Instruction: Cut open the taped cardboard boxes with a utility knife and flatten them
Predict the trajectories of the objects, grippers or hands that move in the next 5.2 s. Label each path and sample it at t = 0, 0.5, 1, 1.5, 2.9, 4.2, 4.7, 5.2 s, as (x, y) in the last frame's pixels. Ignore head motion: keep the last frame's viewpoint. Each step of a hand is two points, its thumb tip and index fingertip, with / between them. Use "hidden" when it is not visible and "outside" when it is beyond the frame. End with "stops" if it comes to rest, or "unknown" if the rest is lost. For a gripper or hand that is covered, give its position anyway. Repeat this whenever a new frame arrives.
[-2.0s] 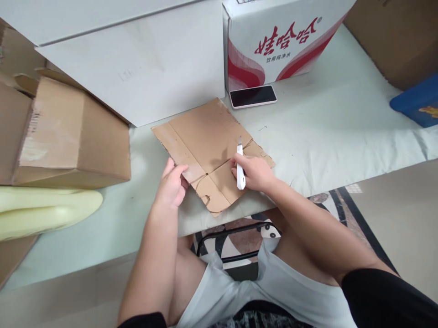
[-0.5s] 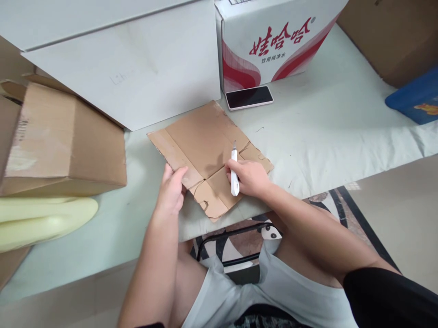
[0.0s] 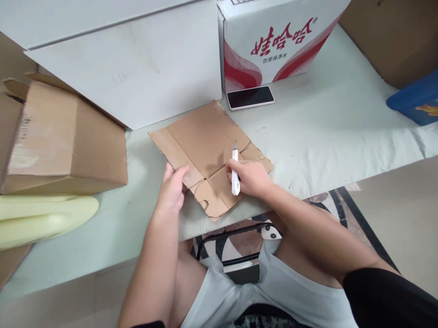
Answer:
white utility knife: (235, 170) (253, 153) (262, 150) (259, 150) (279, 149) (271, 153) (276, 153) (278, 153)
worn brown cardboard box with loose flaps: (207, 156) (204, 154) (198, 152) (200, 156) (203, 146) (207, 137) (208, 137) (202, 135)
left hand: (188, 166)/(181, 157) (183, 164)/(177, 152) (173, 161)/(167, 152) (176, 161)/(170, 151) (160, 173)/(176, 165) (167, 165)/(164, 173) (171, 167)/(170, 163) (154, 171)/(163, 154)
right hand: (232, 175)/(228, 173) (243, 158)/(243, 153) (249, 150)/(255, 145) (247, 155)/(252, 147) (261, 142)/(271, 145) (250, 149)/(265, 148) (257, 145)/(269, 147) (264, 144)/(268, 145)

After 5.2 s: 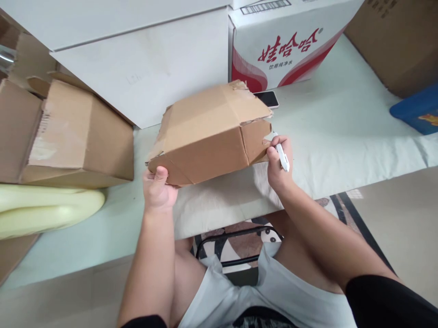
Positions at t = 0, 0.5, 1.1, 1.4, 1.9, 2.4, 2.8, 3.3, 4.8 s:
white utility knife: (281, 155) (282, 153) (266, 157) (269, 156) (270, 156) (273, 154) (270, 155) (262, 159) (256, 157)
worn brown cardboard box with loose flaps: (209, 135) (200, 134) (182, 102) (206, 107) (183, 105) (141, 97) (174, 105) (171, 109) (200, 96)
left hand: (163, 167)/(170, 152) (129, 167)/(152, 148) (139, 153)/(161, 148) (146, 154)/(161, 151) (127, 157)/(149, 157) (123, 162)/(141, 159) (136, 157)/(145, 145) (139, 156)/(148, 147) (154, 162)/(160, 151)
right hand: (268, 147)/(271, 147) (271, 145)/(273, 145) (251, 152)/(253, 152) (254, 150)/(257, 150) (256, 150)/(259, 150) (257, 148)/(265, 147) (255, 148)/(263, 149) (245, 154)/(254, 153) (241, 155)/(251, 150)

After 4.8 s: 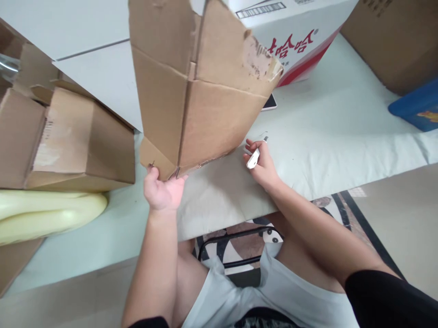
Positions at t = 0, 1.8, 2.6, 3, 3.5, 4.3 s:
white utility knife: (255, 158) hidden hidden (285, 165) (292, 154) hidden
worn brown cardboard box with loose flaps: (198, 100) (177, 108) (171, 140) (195, 135) (207, 145) hidden
left hand: (155, 165)/(161, 154) (138, 165)/(163, 154) (130, 166)/(150, 154) (145, 160)/(158, 153) (156, 164)/(151, 154) (147, 154)/(175, 154)
right hand: (241, 156)/(251, 151) (247, 150)/(244, 143) (253, 156)/(251, 144) (273, 168)/(260, 140) (271, 141)/(268, 141) unknown

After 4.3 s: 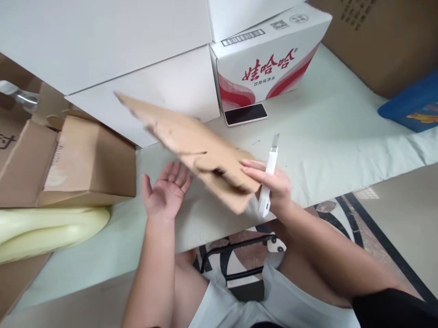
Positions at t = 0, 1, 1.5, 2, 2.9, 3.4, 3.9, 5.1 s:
white utility knife: hidden (255, 184) outside (270, 211) (76, 204) (133, 182) (197, 298) (234, 180)
worn brown cardboard box with loose flaps: hidden (200, 139) (432, 89) (318, 69) stops
small brown cardboard box with taped seam: (82, 162) (82, 162) (82, 162) (82, 162) (86, 168) (114, 160) (158, 223) (172, 192)
left hand: (145, 170)/(172, 167) (184, 178)/(170, 162) (163, 185)/(169, 185) (166, 179)/(172, 182) (72, 224)/(88, 238) (61, 227)/(78, 237) unknown

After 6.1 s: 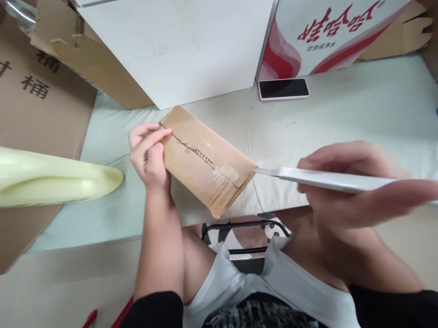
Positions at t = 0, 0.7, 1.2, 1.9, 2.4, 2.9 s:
white utility knife: (339, 181) (280, 197) (324, 184) (283, 194) (283, 189) (277, 193)
right hand: (409, 178)/(300, 167) (249, 190)/(243, 189) (316, 179)/(282, 167) (253, 191)/(257, 194) (253, 187)/(258, 189) (253, 190)/(256, 194)

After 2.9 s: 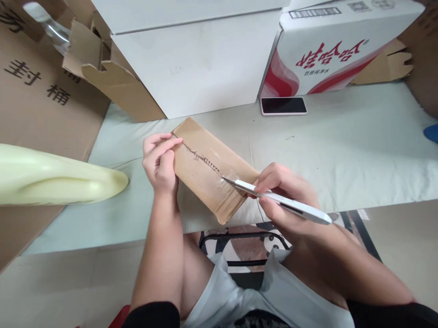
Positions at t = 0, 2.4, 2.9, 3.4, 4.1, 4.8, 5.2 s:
white utility knife: (279, 200) (348, 190) (324, 177) (321, 179) (314, 183) (412, 201) (400, 193)
small brown cardboard box with taped seam: (212, 169) (249, 163) (248, 161) (244, 164) (241, 171) (240, 175) (236, 176)
right hand: (256, 198)/(260, 201) (310, 175)/(298, 154) (291, 169)/(300, 163) (291, 170)/(298, 165) (280, 178)/(282, 161) unknown

